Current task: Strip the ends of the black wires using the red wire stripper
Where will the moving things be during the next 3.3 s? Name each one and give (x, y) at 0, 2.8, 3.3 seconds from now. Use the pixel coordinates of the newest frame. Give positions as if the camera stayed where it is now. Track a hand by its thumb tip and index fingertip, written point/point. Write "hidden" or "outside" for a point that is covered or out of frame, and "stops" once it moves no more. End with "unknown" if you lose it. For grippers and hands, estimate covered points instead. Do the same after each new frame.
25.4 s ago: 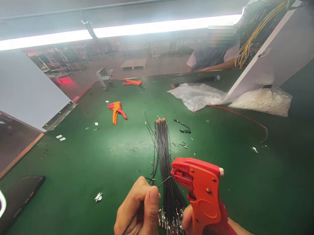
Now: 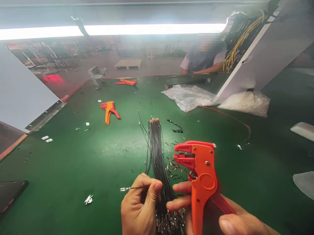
red and orange wire stripper: (205, 175) (192, 163) (192, 163)
right hand: (230, 232)/(183, 192) (195, 194)/(181, 190) (190, 192)/(183, 191)

